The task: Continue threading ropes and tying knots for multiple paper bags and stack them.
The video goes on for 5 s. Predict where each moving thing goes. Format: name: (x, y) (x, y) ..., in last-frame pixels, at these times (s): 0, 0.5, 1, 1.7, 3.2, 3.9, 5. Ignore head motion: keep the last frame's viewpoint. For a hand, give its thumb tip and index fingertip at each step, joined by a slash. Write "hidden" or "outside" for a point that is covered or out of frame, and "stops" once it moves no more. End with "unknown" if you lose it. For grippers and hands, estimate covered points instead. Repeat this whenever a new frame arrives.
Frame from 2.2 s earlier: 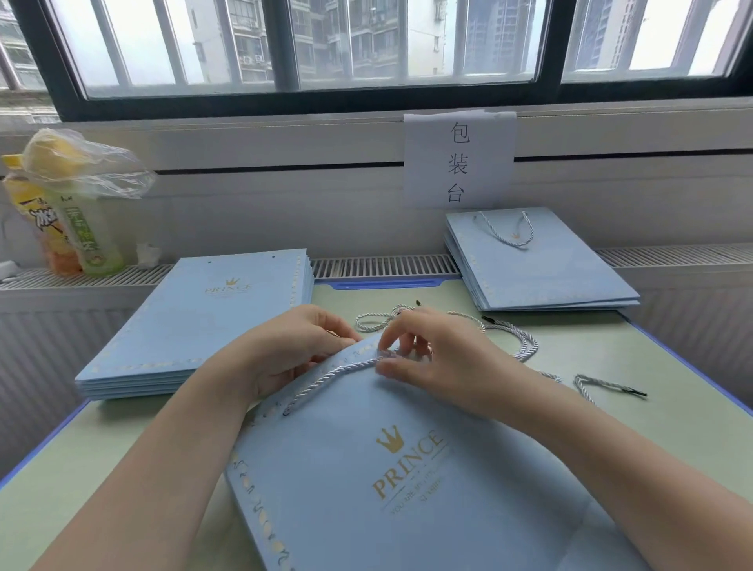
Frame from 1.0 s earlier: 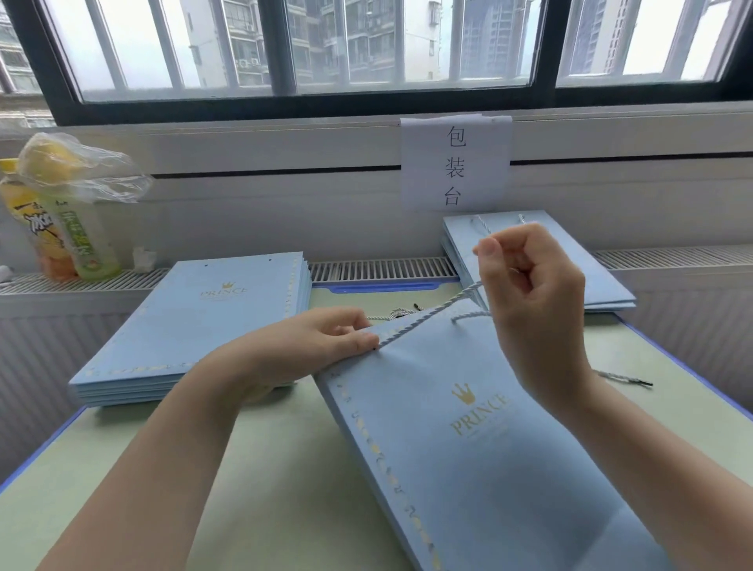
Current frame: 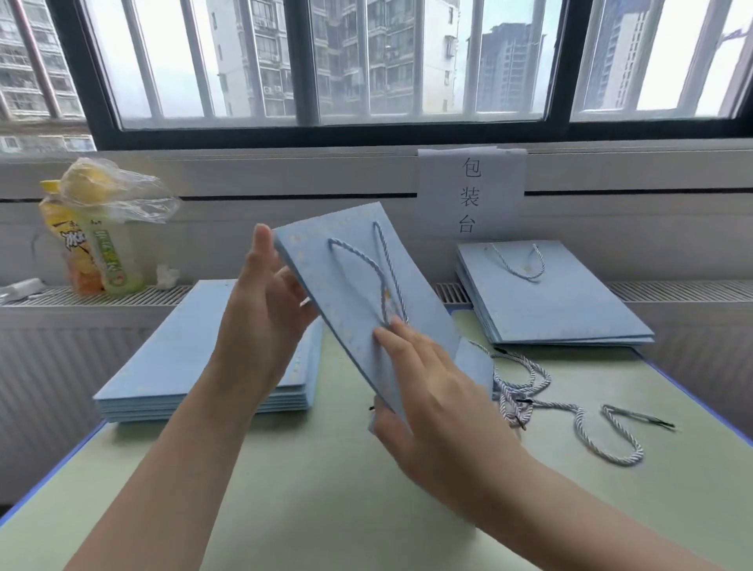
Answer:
light blue PRINCE paper bag: (382, 318) (472, 229) (408, 370) (392, 426) (456, 489) (452, 491) (487, 533)
silver twisted rope handle: hidden hidden hidden (484, 323) (467, 290) (463, 381) (432, 372)
left hand: (272, 227)/(335, 231) (376, 291)/(383, 280) (308, 282)/(330, 287) (320, 322)/(329, 321) (398, 343)/(409, 346) (381, 369)/(370, 355) (407, 378)/(423, 382)
right hand: (378, 402)/(377, 332) (538, 252)/(514, 236) (497, 297)/(477, 319) (489, 305)/(504, 326) (482, 287)/(465, 284) (434, 331)/(442, 367) (409, 370)/(401, 375)

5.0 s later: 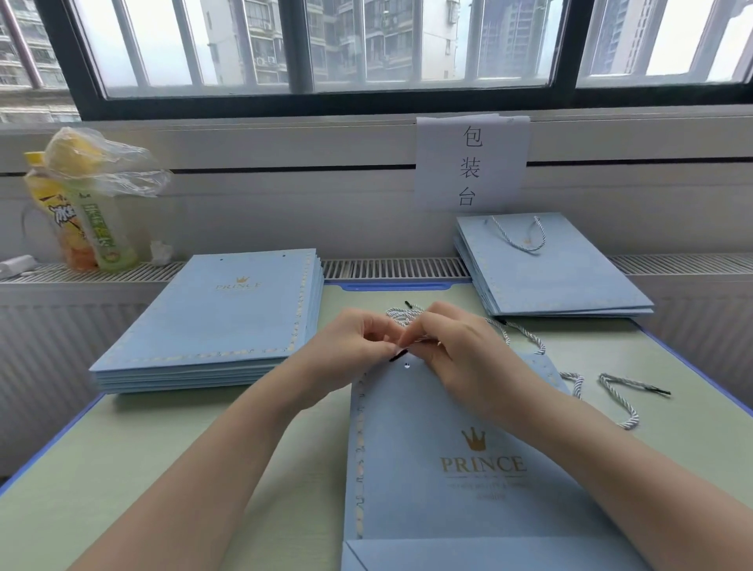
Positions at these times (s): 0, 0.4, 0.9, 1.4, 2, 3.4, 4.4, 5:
light blue PRINCE paper bag: (482, 494) (483, 494) (483, 494) (485, 492) (483, 494) (479, 494) (471, 493) (423, 487)
silver twisted rope handle: (429, 341) (433, 344) (442, 343) (446, 332) (433, 345) (430, 350) (417, 314) (414, 284)
left hand: (405, 348)/(421, 352) (395, 339)/(423, 343) (396, 335)/(414, 341) (396, 328)/(416, 331) (392, 327)/(414, 331) (404, 318)/(401, 357) (413, 307)/(411, 326) (368, 285)/(375, 320)
right hand: (407, 339)/(398, 345) (409, 342)/(413, 347) (403, 344)/(401, 347) (415, 326)/(413, 328) (412, 353)/(408, 350) (397, 351)/(416, 340) (437, 283)/(432, 286) (470, 271)/(479, 301)

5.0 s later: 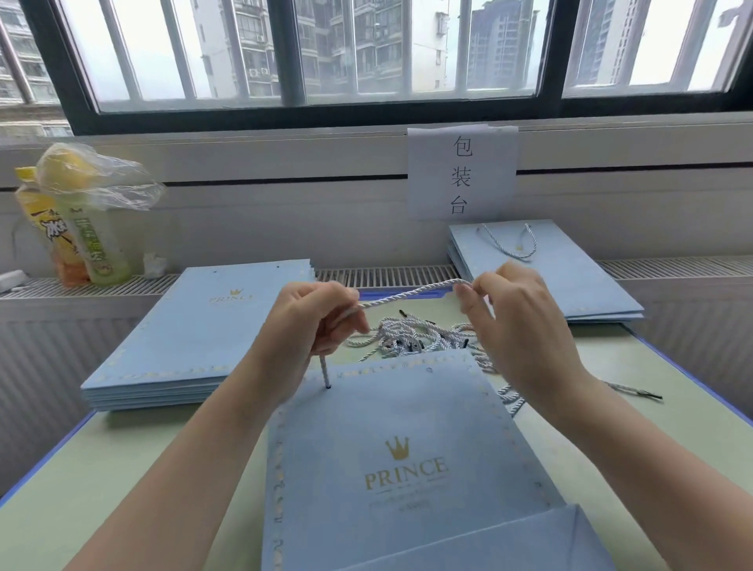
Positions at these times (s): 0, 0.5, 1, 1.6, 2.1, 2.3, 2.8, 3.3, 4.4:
light blue PRINCE paper bag: (418, 500) (420, 499) (403, 500) (402, 508) (401, 508) (402, 508) (403, 508) (402, 507) (399, 513)
silver twisted rope handle: (406, 294) (441, 421) (403, 457) (400, 462) (398, 469) (398, 472) (395, 473) (389, 484) (382, 490)
left hand: (360, 298)/(367, 332) (423, 381)/(417, 354) (403, 354)/(381, 357) (405, 360)/(404, 361) (398, 363)/(400, 360) (396, 365)/(398, 359) (398, 360)/(398, 359) (398, 357)/(398, 359) (385, 339)/(393, 348)
right hand: (461, 280)/(471, 310) (440, 322)/(441, 326) (399, 358)/(399, 357) (404, 344)/(401, 353) (400, 354)/(396, 361) (404, 358)/(400, 367) (401, 346)/(398, 352) (392, 359)/(392, 356) (386, 365)/(383, 353)

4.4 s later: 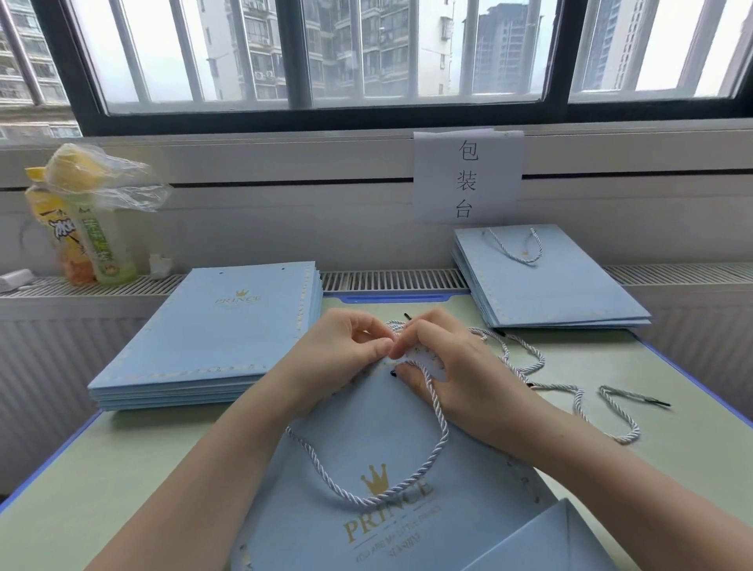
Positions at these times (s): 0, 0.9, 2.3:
light blue PRINCE paper bag: (406, 518) (407, 521) (426, 471)
silver twisted rope handle: (388, 494) (389, 524) (379, 364)
left hand: (391, 343)/(400, 352) (384, 391)/(398, 367) (371, 338)/(354, 355)
right hand: (392, 368)/(390, 356) (386, 374)/(383, 371) (395, 366)/(425, 411)

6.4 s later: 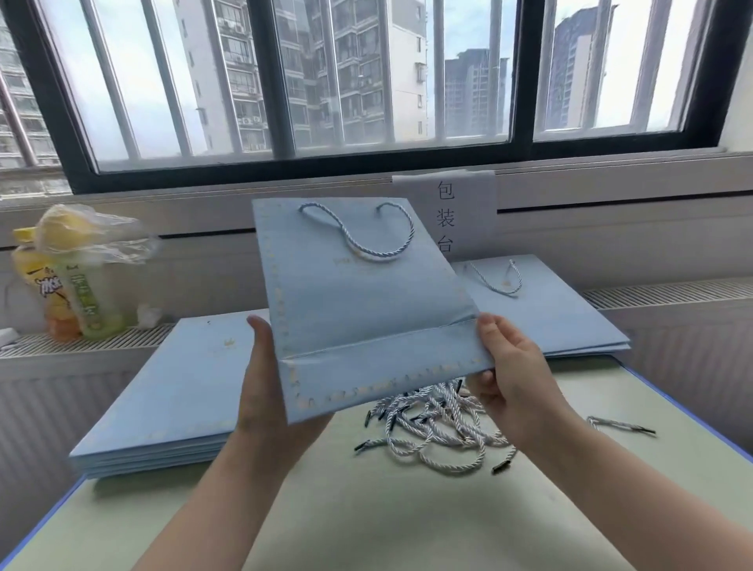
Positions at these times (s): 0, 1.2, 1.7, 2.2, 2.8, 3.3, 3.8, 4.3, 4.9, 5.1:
light blue PRINCE paper bag: (365, 306) (532, 301) (511, 312) stops
light blue PRINCE paper bag: (188, 377) (188, 377) (188, 377) (188, 377) (195, 375) (309, 396) (395, 343) (420, 439) (461, 529) (463, 530)
silver twisted rope handle: (365, 247) (503, 282) stops
silver twisted rope handle: hidden hidden hidden hidden hidden hidden hidden (566, 428) (553, 427) (546, 429)
left hand: (263, 304)/(335, 305) (392, 394)/(405, 391) (394, 396)/(403, 390) (297, 395)/(274, 374) (310, 368)/(283, 371) (462, 397)/(423, 427) (282, 307)/(256, 306) (309, 336)/(320, 329) (370, 378)/(375, 370) (376, 386)/(390, 379)
right hand: (476, 316)/(467, 324) (534, 333)/(533, 341) (518, 336)/(507, 332) (409, 409)/(415, 405) (465, 319)/(456, 323) (410, 370)/(412, 397) (491, 307)/(492, 327) (535, 268)/(511, 261) (408, 377)/(406, 381) (398, 386)/(398, 388)

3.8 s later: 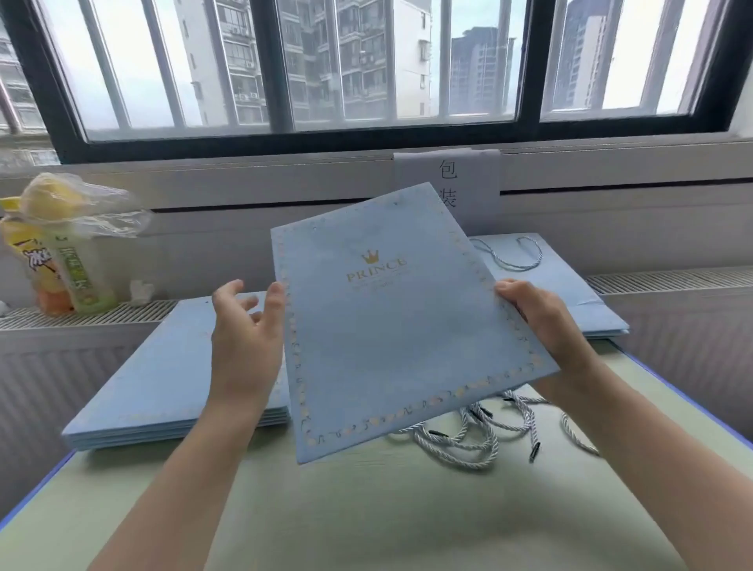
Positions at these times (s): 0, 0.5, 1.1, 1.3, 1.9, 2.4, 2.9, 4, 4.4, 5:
light blue PRINCE paper bag: (394, 318) (416, 415) (456, 503) (458, 504) (453, 513) (448, 518) (446, 519) (445, 529) (455, 534) (442, 520)
silver twisted rope handle: hidden (565, 407) (552, 406) (544, 407) (538, 406) (535, 407) (532, 407) (523, 407) (527, 409) (398, 383)
left hand: (278, 281)/(252, 280) (305, 311)/(317, 305) (367, 355)/(372, 347) (373, 363)/(388, 357) (366, 360)/(381, 360) (363, 355)/(379, 364) (363, 346)/(381, 367) (364, 312)/(364, 378) (383, 340)/(397, 383) (357, 332)/(322, 369)
right hand: (492, 286)/(493, 306) (540, 246)/(516, 237) (406, 355)/(404, 359) (396, 364)/(396, 365) (396, 370)/(398, 373) (401, 382)/(392, 384) (371, 385)/(367, 386) (361, 381)/(362, 358) (364, 386)/(362, 360) (374, 386)/(382, 374)

